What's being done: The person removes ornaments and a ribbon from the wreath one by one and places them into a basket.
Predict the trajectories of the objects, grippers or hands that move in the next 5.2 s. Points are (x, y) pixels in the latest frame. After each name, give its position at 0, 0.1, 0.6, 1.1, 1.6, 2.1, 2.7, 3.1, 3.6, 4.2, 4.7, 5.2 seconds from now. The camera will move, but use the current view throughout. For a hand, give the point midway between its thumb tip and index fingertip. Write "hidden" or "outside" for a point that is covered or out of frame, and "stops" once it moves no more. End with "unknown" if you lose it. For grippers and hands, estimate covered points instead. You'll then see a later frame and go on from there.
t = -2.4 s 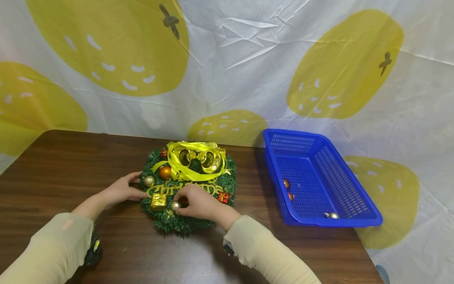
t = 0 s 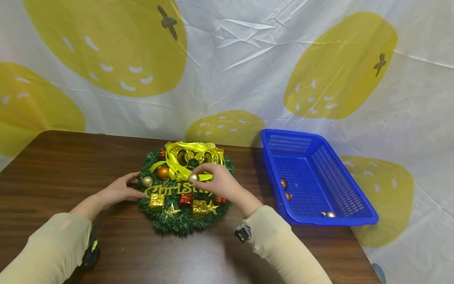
small shiny pale gold ball ornament: (194, 178) (196, 176) (204, 168) (218, 159) (236, 154) (255, 151) (275, 149) (287, 151) (293, 160) hidden hidden hidden
right hand: (197, 177) (199, 175) (207, 167) (221, 159) (238, 155) (256, 152) (275, 150) (286, 151) (292, 161) (291, 162) (275, 149) (251, 142)

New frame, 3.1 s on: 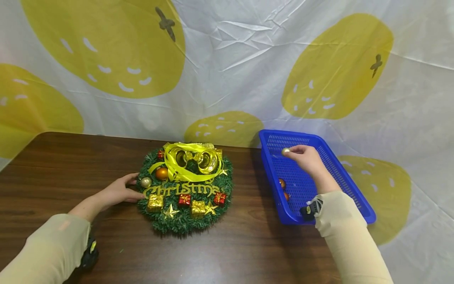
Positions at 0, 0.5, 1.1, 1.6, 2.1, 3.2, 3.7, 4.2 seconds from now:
small shiny pale gold ball ornament: (285, 151) (291, 160) hidden hidden hidden hidden hidden hidden
right hand: (284, 152) (290, 161) (289, 163) (273, 150) (249, 143) (214, 147) (194, 153) (177, 158)

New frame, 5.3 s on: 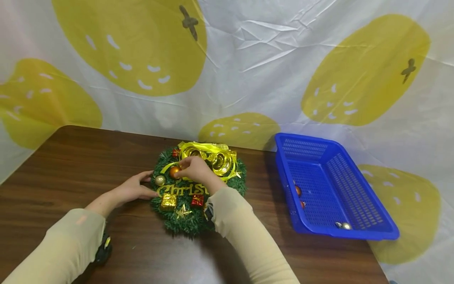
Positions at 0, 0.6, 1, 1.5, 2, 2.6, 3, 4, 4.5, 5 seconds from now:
orange ball ornament: (175, 172) (174, 174) (174, 173) (177, 168) (181, 164) (191, 158) (198, 155) (232, 146) (250, 141) (271, 139)
right hand: (181, 168) (178, 172) (179, 171) (181, 167) (185, 163) (194, 155) (203, 152) (235, 144) (252, 139) (271, 136)

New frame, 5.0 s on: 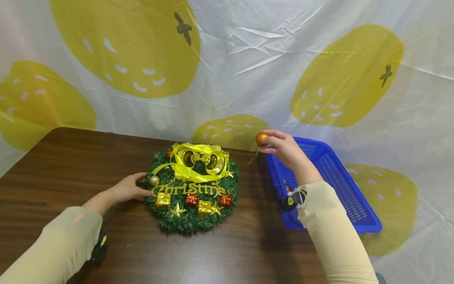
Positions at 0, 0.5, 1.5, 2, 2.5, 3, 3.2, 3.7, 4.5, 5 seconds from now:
orange ball ornament: (262, 139) (284, 139) (301, 152) (298, 162) (297, 166) (278, 159) stops
right hand: (261, 136) (283, 137) (298, 149) (295, 160) (295, 163) (290, 158) (282, 153) (258, 147) (227, 146) (213, 148)

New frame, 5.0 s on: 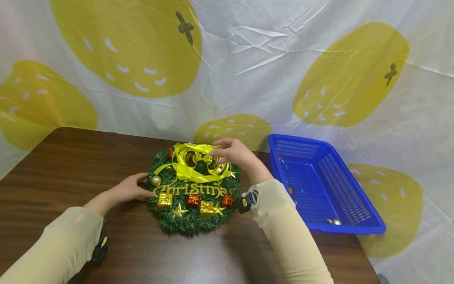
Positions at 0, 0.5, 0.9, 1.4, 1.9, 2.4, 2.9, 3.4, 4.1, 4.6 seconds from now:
right hand: (215, 148) (197, 154) (184, 160) (173, 166) (166, 170) (161, 175) (160, 179) (161, 178) (164, 176) (165, 173)

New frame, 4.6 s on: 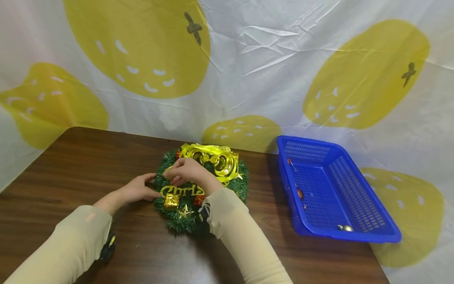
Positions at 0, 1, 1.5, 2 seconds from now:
matte gold ball ornament: (168, 174) (182, 167) (195, 161) hidden
right hand: (172, 173) (188, 165) (201, 158) unknown

